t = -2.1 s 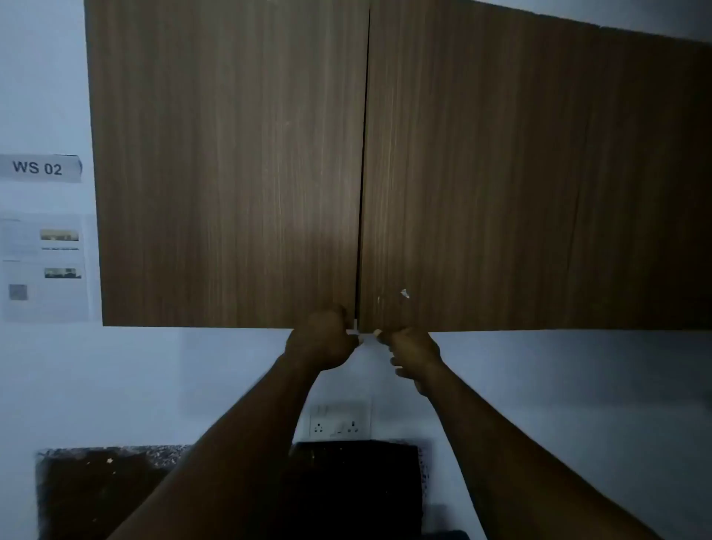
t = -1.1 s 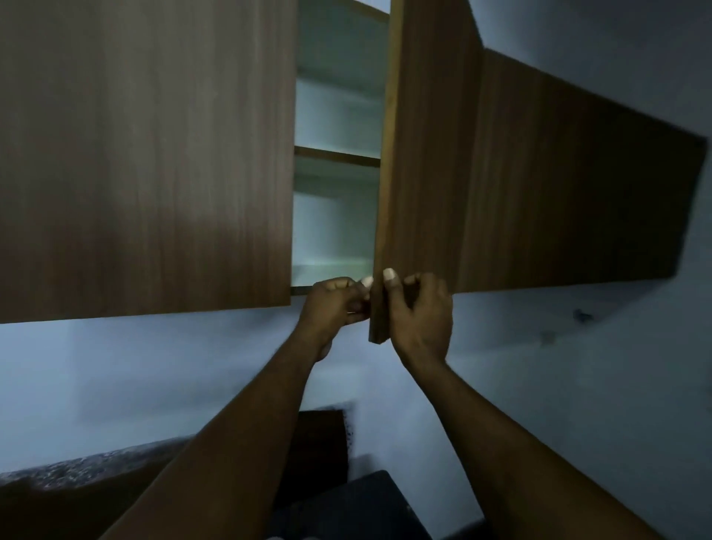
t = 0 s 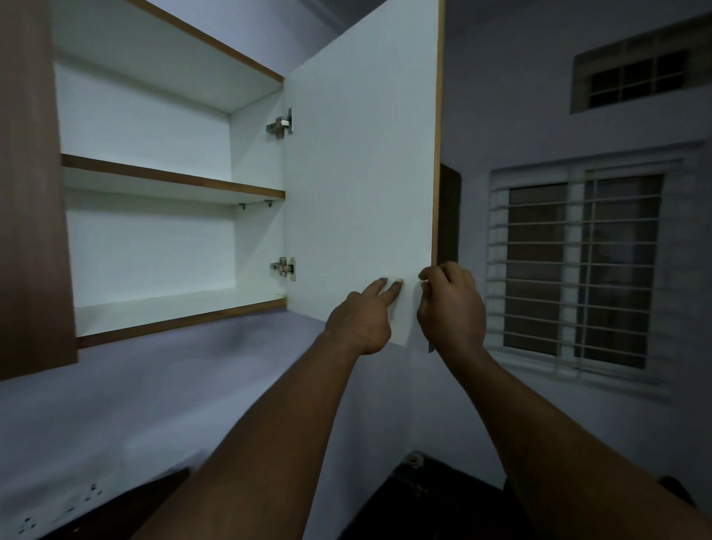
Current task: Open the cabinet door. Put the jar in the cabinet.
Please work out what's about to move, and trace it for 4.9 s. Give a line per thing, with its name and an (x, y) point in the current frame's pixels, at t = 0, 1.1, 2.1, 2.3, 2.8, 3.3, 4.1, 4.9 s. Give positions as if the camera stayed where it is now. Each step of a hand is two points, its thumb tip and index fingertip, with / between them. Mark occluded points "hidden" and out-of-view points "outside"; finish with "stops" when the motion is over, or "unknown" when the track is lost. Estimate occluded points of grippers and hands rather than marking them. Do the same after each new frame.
wooden cabinet door: (358, 178) (332, 233) stops
wooden cabinet door: (31, 184) (31, 184) outside outside hidden hidden hidden hidden
left hand: (381, 322)/(398, 276) (191, 323)/(197, 324) (94, 358)/(63, 346) (3, 403)/outside unknown
right hand: (426, 288)/(428, 274) (262, 320)/(268, 313) (23, 420)/(37, 400) outside unknown

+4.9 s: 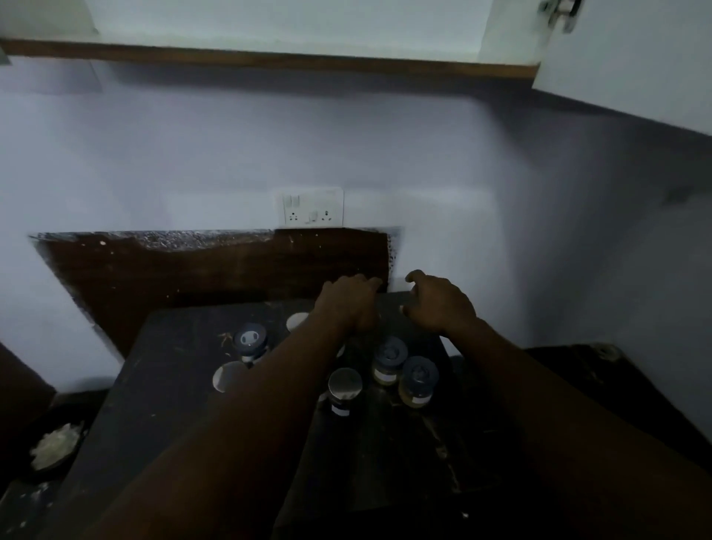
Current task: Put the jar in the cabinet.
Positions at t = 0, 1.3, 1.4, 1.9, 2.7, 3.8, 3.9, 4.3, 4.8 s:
blue-lidded jar of tan powder: (418, 381) (431, 365) (434, 346) (431, 155) (475, 33) (499, 31) stops
left hand: (378, 315)/(378, 280) (418, 380)/(422, 328) (417, 357)/(426, 306) (414, 160)/(402, 93) (477, 32)/(448, 12) (488, 53)/(461, 26) (488, 51)/(477, 25) (417, 231)/(422, 224) (389, 359)/(387, 328)
right hand: (401, 307)/(407, 283) (419, 374)/(441, 342) (423, 354)/(446, 320) (410, 152)/(439, 124) (473, 10)/outside (500, 27)/outside (495, 44)/(510, 20) (424, 240)/(425, 228) (377, 363)/(393, 331)

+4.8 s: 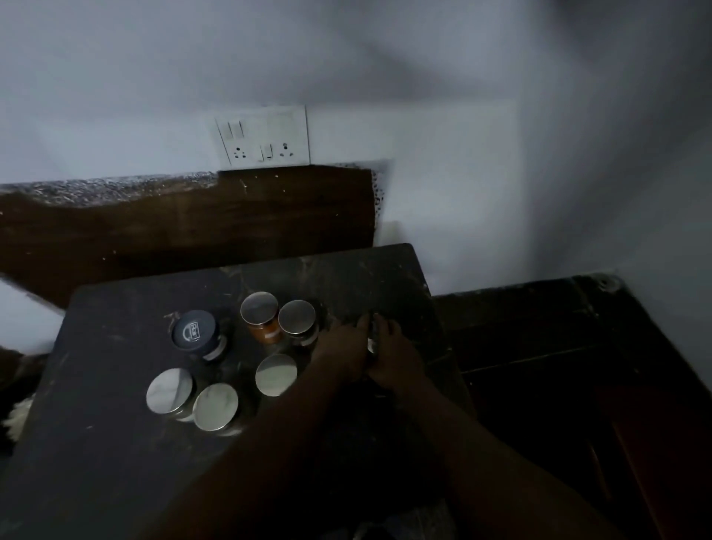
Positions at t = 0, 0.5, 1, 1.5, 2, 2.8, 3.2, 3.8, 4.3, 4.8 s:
blue-lidded jar of yellowish powder: (368, 337) (401, 227) outside outside outside hidden hidden hidden outside outside
steel-lidded jar of black spice: (316, 392) (316, 392) (316, 392) (316, 392) (316, 392) (316, 392) (315, 393) (324, 392) (316, 278) outside
left hand: (369, 356)/(367, 313) (392, 255)/(385, 209) outside outside outside (325, 295)/(325, 277) (305, 416)/(310, 364) (317, 404)/(310, 354) (316, 325)/(291, 238) outside
right hand: (354, 360)/(375, 314) (400, 224)/(427, 179) outside outside outside (353, 282)/(353, 265) (317, 416)/(325, 359) (315, 420)/(331, 362) (338, 287)/(362, 236) outside

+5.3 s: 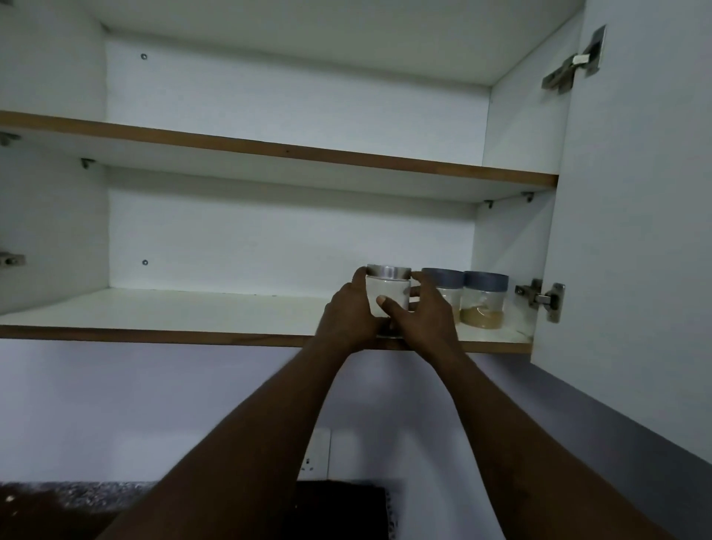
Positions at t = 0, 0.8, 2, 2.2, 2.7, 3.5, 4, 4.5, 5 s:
steel-lidded jar of black spice: (388, 298) (396, 287) hidden hidden (406, 289) stops
steel-lidded jar of brown pieces: outside outside outside outside outside (352, 288) stops
left hand: (393, 321)/(373, 275) (395, 307)/(371, 304) outside outside outside (349, 278)/(332, 258) (346, 280)/(315, 261) outside outside
right hand: (379, 297)/(406, 276) (399, 298)/(422, 294) outside outside outside (351, 289)/(371, 255) (348, 283)/(381, 263) outside outside

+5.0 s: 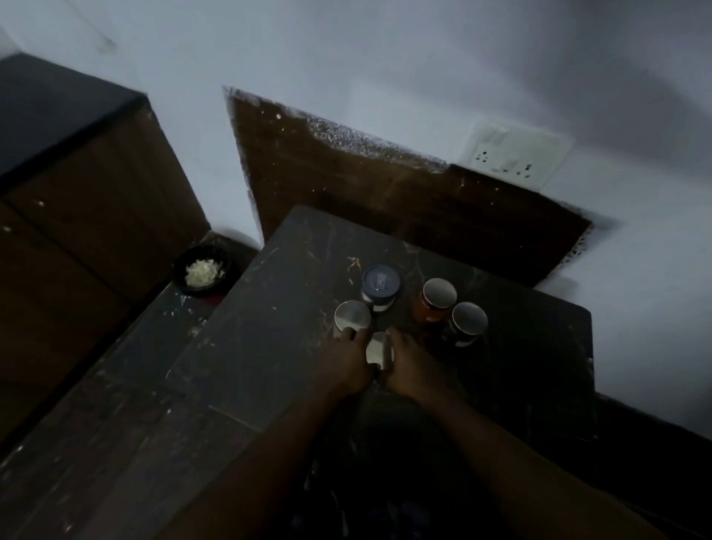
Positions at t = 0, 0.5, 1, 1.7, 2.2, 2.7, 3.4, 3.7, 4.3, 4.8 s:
labelled steel-lidded jar of brown spice: (378, 353) (386, 358) (515, 125) outside outside outside stops
steel-lidded jar of green spice: (352, 320) (352, 320) (352, 320) hidden hidden hidden (352, 313) (351, 320) (351, 277) outside
left hand: (378, 367)/(369, 328) (378, 373)/(368, 337) (512, 151)/(478, 68) outside outside outside (353, 333)/(340, 291) (352, 342)/(342, 298) (359, 296)/(340, 259) outside
right hand: (372, 375)/(384, 331) (380, 370)/(391, 326) (525, 121)/(565, 61) outside outside outside (350, 329)/(360, 292) (347, 340)/(358, 298) (356, 300)/(366, 249) (449, 32)/outside

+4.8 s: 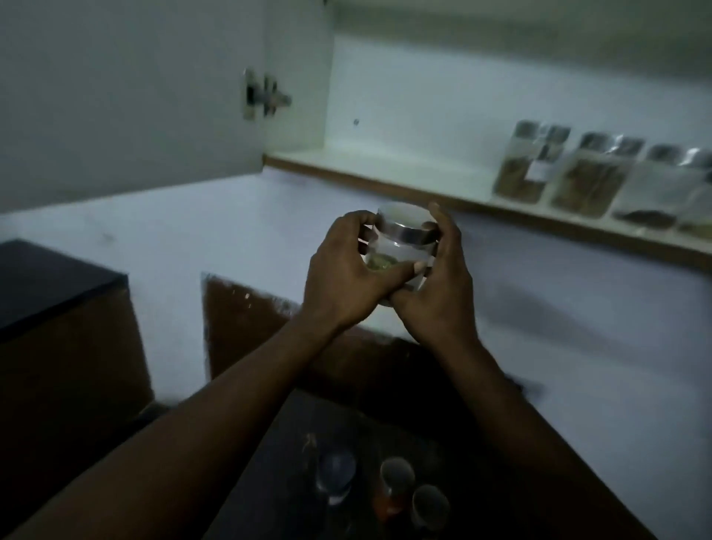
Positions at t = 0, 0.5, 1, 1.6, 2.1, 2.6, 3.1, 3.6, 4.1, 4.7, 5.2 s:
steel-lidded jar of green spice: (400, 245) (480, 133) (472, 136) stops
clear steel-lidded jar: (429, 509) (429, 509) (429, 509) (429, 509) (429, 509) (433, 497) (432, 502) (440, 445) (390, 275) (402, 133) (416, 133)
left hand: (420, 264)/(378, 220) (514, 132)/(452, 98) (495, 155)/(444, 141) (506, 175)/(461, 148) (465, 399)/(459, 389) (448, 509)/(434, 481) (442, 524)/(437, 469) (473, 461)/(442, 405) (394, 281)/(376, 225) (422, 108)/(388, 74) (431, 112)/(402, 88)
right hand: (375, 285)/(433, 207) (476, 156)/(524, 92) (485, 169)/(500, 143) (491, 197)/(507, 163) (458, 405)/(457, 386) (433, 515)/(440, 483) (427, 530)/(447, 476) (433, 470)/(467, 416) (375, 291)/(425, 241) (397, 127)/(428, 107) (412, 147)/(449, 118)

